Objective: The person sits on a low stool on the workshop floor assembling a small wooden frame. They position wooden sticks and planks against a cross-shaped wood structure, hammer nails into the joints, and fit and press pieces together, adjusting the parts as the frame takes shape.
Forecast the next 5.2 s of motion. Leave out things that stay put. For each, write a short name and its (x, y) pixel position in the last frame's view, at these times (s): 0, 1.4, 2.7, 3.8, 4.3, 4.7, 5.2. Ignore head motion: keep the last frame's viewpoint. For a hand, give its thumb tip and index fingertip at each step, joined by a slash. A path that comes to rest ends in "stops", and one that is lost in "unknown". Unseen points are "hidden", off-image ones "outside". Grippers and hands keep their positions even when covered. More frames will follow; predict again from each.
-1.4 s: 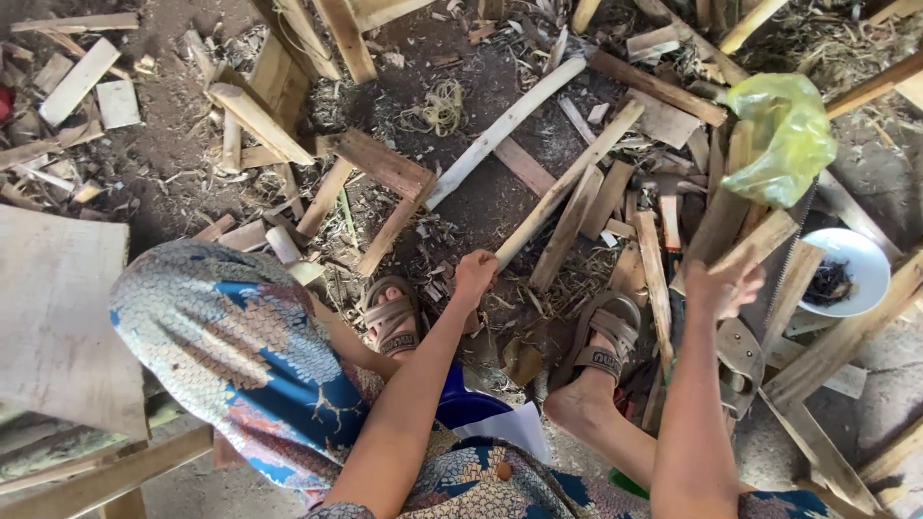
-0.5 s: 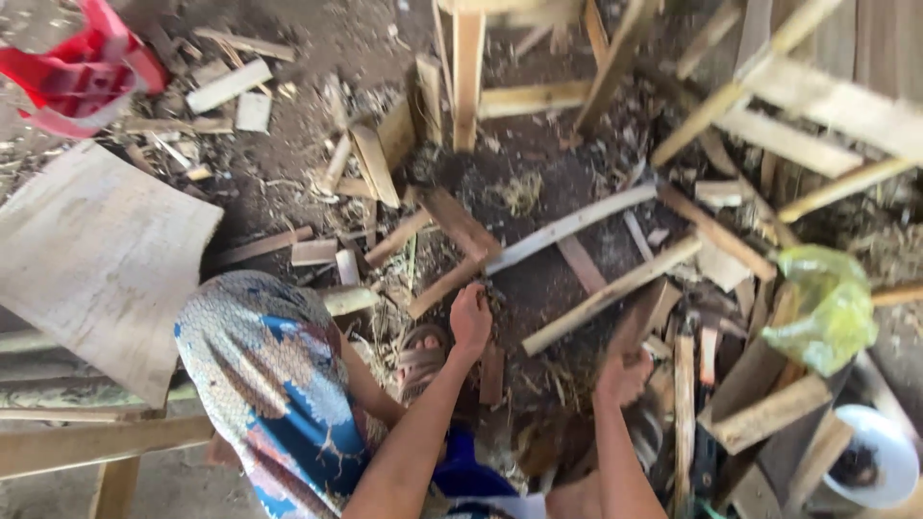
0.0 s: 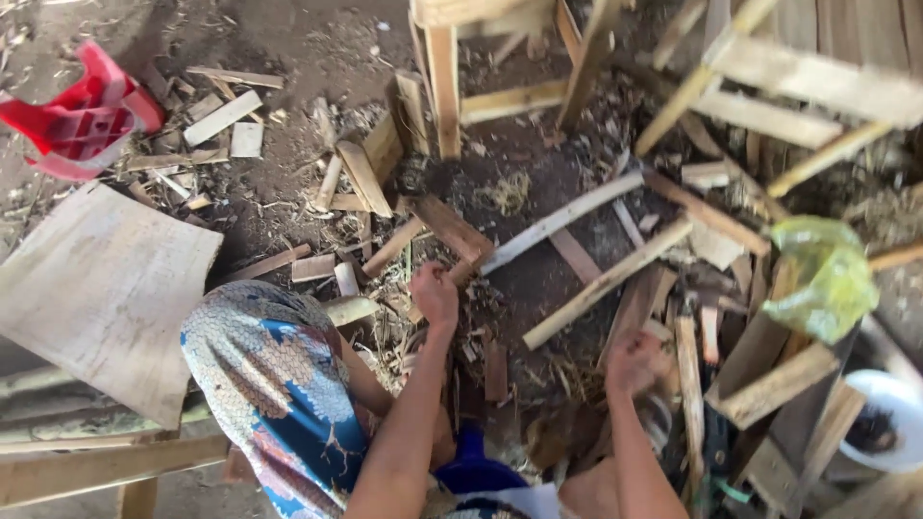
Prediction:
small brown U-shaped wooden frame: (441, 239) (469, 234) (488, 242) (476, 247) stops
H-shaped frame of two long pale sticks with a crossbar: (580, 257) (615, 258) (600, 243) (578, 244) (588, 243) (595, 246) (631, 294)
left hand: (443, 271)/(442, 268) (469, 265)/(467, 245) (487, 254)/(476, 238) (482, 267)/(462, 242) (486, 262)/(451, 235) (483, 259)/(455, 232) (478, 262)/(459, 238)
right hand: (634, 340)/(637, 332) (596, 292)/(609, 288) (576, 287)/(601, 274) (560, 288)/(578, 279) (565, 287)/(576, 282) (579, 290)/(592, 280) (661, 348)/(672, 339)

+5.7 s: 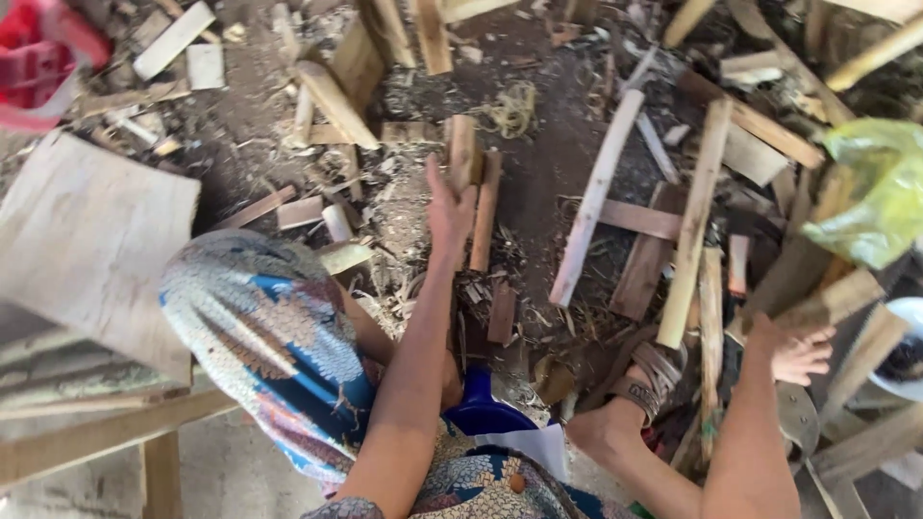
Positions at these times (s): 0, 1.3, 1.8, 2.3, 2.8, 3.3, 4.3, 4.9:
small brown U-shaped wooden frame: (473, 176) (449, 227) (458, 213) (467, 199) (471, 201) (472, 199) (473, 194) (475, 188)
H-shaped frame of two long pale sticks with a crossbar: (643, 219) (643, 219) (643, 219) (643, 219) (624, 206) (581, 168) (583, 174) (583, 175)
short weathered wooden plank: (819, 308) (495, 144) (497, 143) (512, 141) (518, 139) (524, 148) stops
left hand: (470, 191)/(432, 152) (458, 153)/(443, 126) (447, 135)/(448, 118) (446, 138)/(444, 121) (443, 134)/(444, 119) (455, 139)/(452, 120) stops
right hand: (763, 320)/(834, 328) (551, 168)/(530, 126) (552, 169)/(534, 120) (699, 256)/(728, 264) (619, 255)/(637, 243) (621, 173)/(571, 184) (578, 186)/(614, 172) (576, 185)/(612, 173)

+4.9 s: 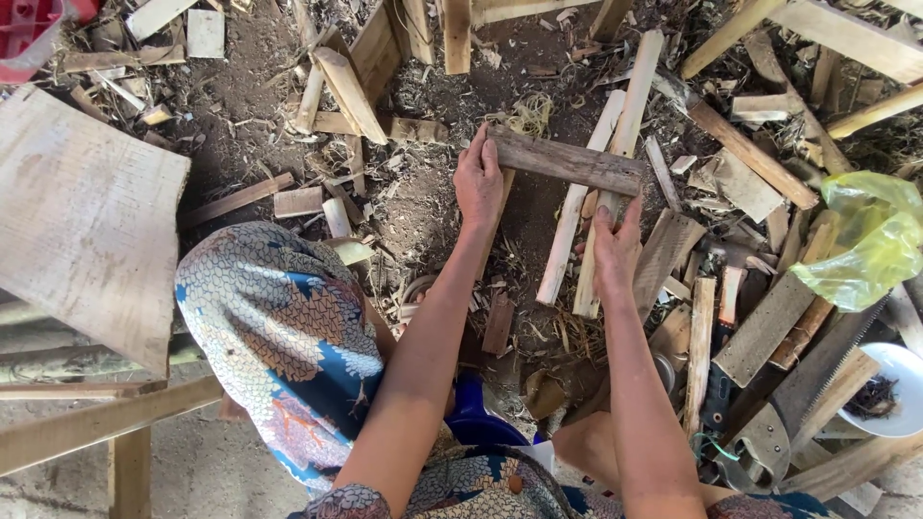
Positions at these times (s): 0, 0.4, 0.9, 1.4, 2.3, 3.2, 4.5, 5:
small brown U-shaped wooden frame: (505, 196) (507, 185) (503, 186) (499, 211) stops
left hand: (488, 141)/(485, 121) (495, 142)/(489, 126) (496, 143)/(486, 128) (488, 145)/(485, 130) (501, 134)/(505, 112) (495, 137)/(502, 117) (498, 135)/(508, 113) (517, 141)/(517, 126)
right hand: (607, 205)/(638, 196) (601, 203)/(642, 191) (602, 209)/(637, 197) (607, 206)/(640, 195) (619, 202)/(639, 186) (636, 195)/(640, 186) stops

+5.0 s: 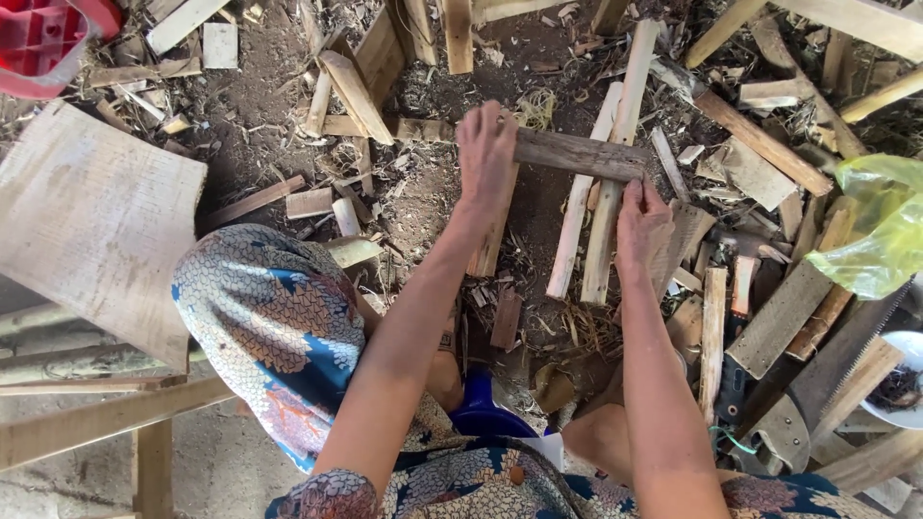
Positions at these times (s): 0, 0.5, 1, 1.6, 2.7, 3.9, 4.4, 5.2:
H-shaped frame of two long pale sticks with a crossbar: (603, 185) (609, 185) (614, 181) (618, 183) (623, 183) (597, 193) (594, 188) (590, 194)
left hand: (517, 135)/(516, 120) (525, 166)/(550, 127) (514, 170)/(551, 125) (521, 201)/(560, 164) (606, 280)/(585, 223) (585, 259)/(565, 211) (526, 157)/(556, 121) (510, 145)/(522, 118)
right hand: (633, 183)/(643, 173) (616, 178)/(642, 162) (620, 183)/(660, 144) (622, 181)/(659, 146) (621, 179)/(654, 146) (617, 186)/(643, 152) (607, 190)/(647, 149) (594, 196)/(659, 157)

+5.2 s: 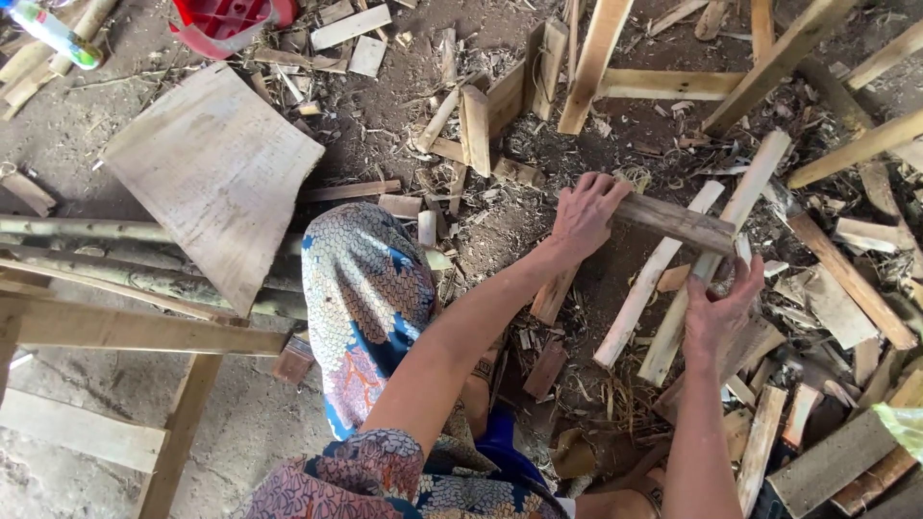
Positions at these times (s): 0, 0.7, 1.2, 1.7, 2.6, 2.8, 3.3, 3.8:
small brown U-shaped wooden frame: (555, 288) (555, 288) (555, 288) (619, 260) (612, 250) (619, 265) (614, 283) (614, 283)
H-shaped frame of two long pale sticks with a crossbar: (684, 271) (687, 279) (692, 260) (692, 260) (721, 305) (710, 313) stops
short weathered wooden plank: (666, 219) (661, 237) (688, 196) (801, 222) (784, 354) stops
left hand: (609, 206)/(630, 185) (618, 264)/(626, 212) (618, 330)/(607, 292) (664, 347)/(646, 296) (631, 333)/(617, 288) (640, 332)/(632, 295) (148, 242)/(152, 224) (407, 349)/(413, 314)
right hand: (683, 274)/(759, 255) (693, 268)/(734, 250) (700, 246)/(725, 240) (746, 279)/(748, 273) (754, 325)/(729, 319) (742, 341)/(731, 340) (721, 323)/(739, 312) (647, 289)/(652, 275)

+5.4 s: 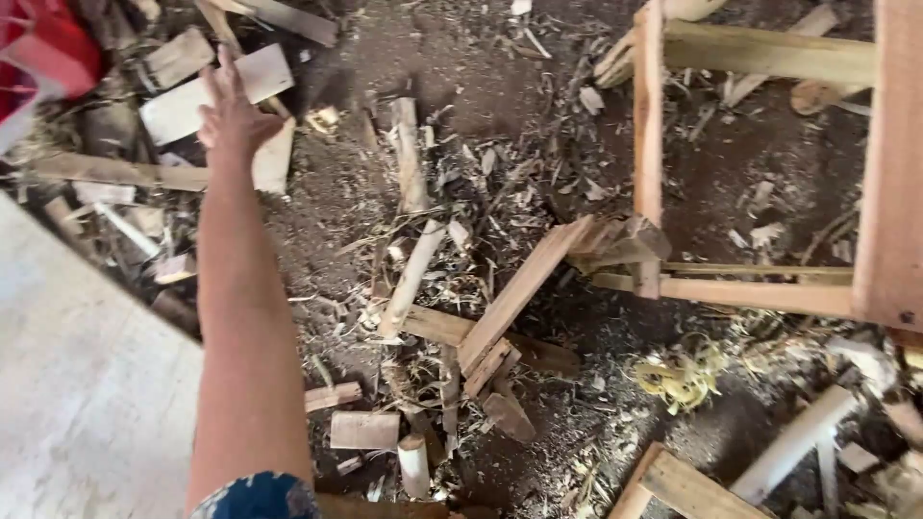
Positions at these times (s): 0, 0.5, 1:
thin pale rectangular board: (216, 94) (279, 175) outside
left hand: (261, 129)/(224, 46) (281, 179)/(285, 166) outside

